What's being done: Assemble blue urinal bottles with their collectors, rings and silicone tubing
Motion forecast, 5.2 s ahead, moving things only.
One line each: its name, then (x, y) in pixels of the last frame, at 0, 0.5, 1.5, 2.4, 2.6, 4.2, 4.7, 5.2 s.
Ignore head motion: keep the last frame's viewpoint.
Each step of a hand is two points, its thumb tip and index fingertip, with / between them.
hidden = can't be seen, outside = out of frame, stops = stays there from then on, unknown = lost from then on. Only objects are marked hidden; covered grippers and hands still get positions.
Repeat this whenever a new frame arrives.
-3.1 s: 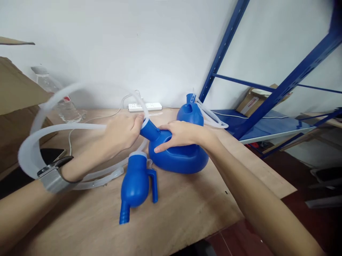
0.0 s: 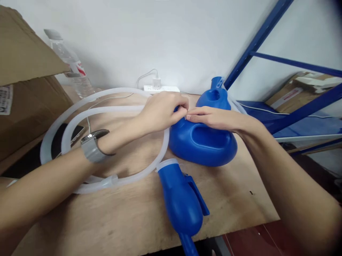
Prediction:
left hand: (181, 109)/(184, 115) (180, 108)/(185, 116) (180, 111)/(179, 117) (181, 108)/(188, 106) (180, 110)/(185, 114) (182, 111)/(183, 111) stops

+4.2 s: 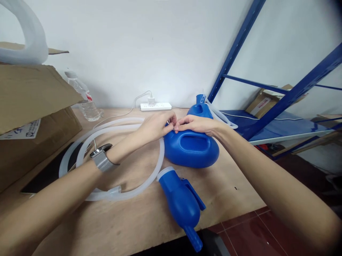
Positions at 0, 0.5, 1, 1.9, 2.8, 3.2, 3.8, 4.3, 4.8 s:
blue urinal bottle: (191, 147) (192, 148) (192, 148) (191, 147) (201, 138) stops
blue collector cup with handle: (182, 201) (182, 201) (182, 201) (182, 201) (113, 158) (74, 134) (92, 144) (75, 137) (76, 138)
translucent silicone tubing: (112, 129) (112, 129) (112, 129) (112, 129) (112, 129) (129, 205) (141, 199) (140, 193) (139, 172)
small metal clamp ring: hidden hidden hidden hidden hidden hidden (123, 197) (114, 181) (100, 157)
left hand: (173, 125)/(174, 124) (174, 124)/(175, 123) (176, 125)/(174, 123) (198, 254)/(210, 203) unknown
right hand: (172, 130)/(174, 133) (176, 127)/(178, 134) (175, 129)/(180, 133) (173, 129)/(174, 125) (155, 143)/(146, 136) (103, 202)/(97, 176) (119, 160)/(109, 157) (101, 162)/(93, 164) (101, 122)/(99, 129)

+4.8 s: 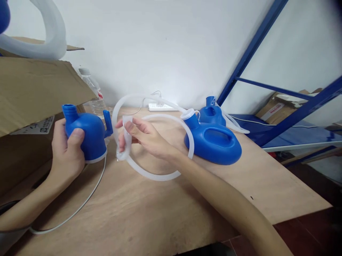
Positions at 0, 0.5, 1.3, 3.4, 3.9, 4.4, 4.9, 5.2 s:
blue collector cup with handle: (88, 137) (109, 140) (117, 146) (122, 171) (122, 148) (125, 151) (128, 154) (117, 143)
translucent silicone tubing: (159, 178) (144, 179) (146, 186) (149, 211) (147, 224) (145, 228) (148, 225) (147, 218)
small metal clamp ring: (118, 159) (163, 177) (165, 185) (181, 194) (184, 198) (180, 207) (180, 206) (182, 195)
left hand: (83, 129)/(79, 124) (119, 147)/(108, 126) (124, 151)/(126, 139) (115, 179)/(108, 160) (125, 142)/(111, 141) unknown
right hand: (119, 121)/(116, 128) (136, 141)/(148, 151) (145, 146)/(144, 156) (151, 147)/(160, 166) (157, 149)/(158, 148) (160, 151)/(158, 153) (155, 151)/(153, 148) (171, 169)/(175, 141)

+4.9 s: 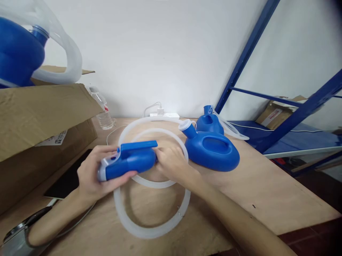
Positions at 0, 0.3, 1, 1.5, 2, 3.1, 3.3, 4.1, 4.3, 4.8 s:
blue collector cup with handle: (130, 161) (120, 151) (121, 154) (121, 155) (116, 149) (117, 156) (119, 157) (125, 165) stops
translucent silicone tubing: (149, 233) (147, 222) (153, 238) (164, 230) (141, 213) (175, 218) (175, 217) (161, 254) (155, 248) (156, 247)
small metal clamp ring: (180, 214) (180, 200) (186, 199) (195, 198) (177, 196) (203, 174) (202, 171) (158, 155) stops
left hand: (134, 172)/(116, 158) (122, 152)/(109, 144) (124, 158)/(111, 146) (123, 158)/(111, 147) (117, 151)/(103, 143) (119, 161)/(103, 147) (120, 163)/(104, 150) (125, 171)/(112, 156) (125, 171)/(111, 156) (122, 169)/(112, 156)
right hand: (155, 159)/(153, 156) (169, 175)/(173, 148) (186, 200)/(178, 185) (200, 192)/(192, 180) (189, 194)/(183, 179) (207, 165)/(199, 166) (204, 163)/(198, 162) (157, 157)/(153, 150) (153, 154)/(149, 149) (155, 153)/(150, 150)

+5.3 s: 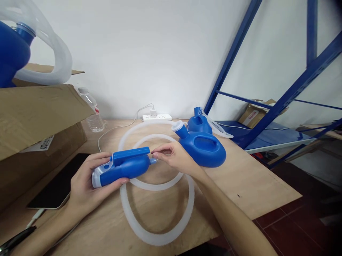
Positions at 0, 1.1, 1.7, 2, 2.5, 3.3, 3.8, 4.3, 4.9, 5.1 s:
blue collector cup with handle: (124, 168) hidden (130, 166) (139, 163) (134, 166) (135, 169) (135, 170) stops
translucent silicone tubing: (158, 239) (144, 223) (151, 221) (151, 222) (150, 219) (151, 218) (152, 217) (157, 218) stops
small metal clamp ring: (153, 157) (159, 166) (159, 155) (159, 154) (160, 155) hidden hidden (159, 161) stops
right hand: (150, 155)/(148, 154) (150, 160)/(148, 160) (155, 157)/(155, 161) (158, 156)/(155, 159) (157, 163)/(155, 155) (157, 161)/(162, 155) (158, 162)/(160, 158) (161, 161)/(158, 161) (161, 159)/(155, 158) (160, 159)/(155, 157)

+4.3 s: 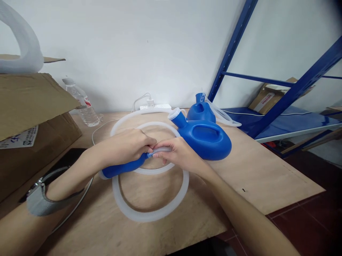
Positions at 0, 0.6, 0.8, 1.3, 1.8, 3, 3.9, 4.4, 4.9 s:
blue urinal bottle: (205, 139) (205, 139) (205, 139) (205, 139) (205, 139) (170, 150) (172, 136) (179, 130) (185, 123)
blue collector cup with handle: (123, 166) (122, 167) (122, 167) (125, 161) (132, 137) (142, 112) (157, 111) (166, 108) hidden
translucent silicone tubing: (144, 217) (147, 218) (147, 218) (144, 217) (135, 200) (124, 162) (143, 107) (154, 103) (167, 96)
blue urinal bottle: (201, 112) (201, 112) (201, 112) (201, 112) (201, 112) (201, 112) (201, 112) (207, 119) (240, 149)
translucent silicone tubing: (225, 118) (225, 118) (225, 118) (225, 118) (225, 118) (225, 118) (225, 118) (228, 113) (236, 122)
small metal clamp ring: (150, 154) (149, 153) (149, 153) (151, 149) (156, 138) hidden hidden hidden hidden
left hand: (150, 148)/(148, 156) (146, 147)/(143, 156) (144, 148)/(143, 156) (149, 144)/(148, 138) (124, 144)/(134, 114) (145, 122)/(135, 111) (182, 143)/(174, 115) (184, 137)/(181, 111) (184, 129)/(190, 107)
right hand: (152, 154)/(149, 154) (151, 153)/(145, 151) (151, 152)/(145, 150) (152, 149)/(148, 144) (157, 137)/(156, 134) (171, 163)/(178, 125) (193, 124)/(196, 109) (207, 110)/(207, 108) (248, 141)/(242, 135)

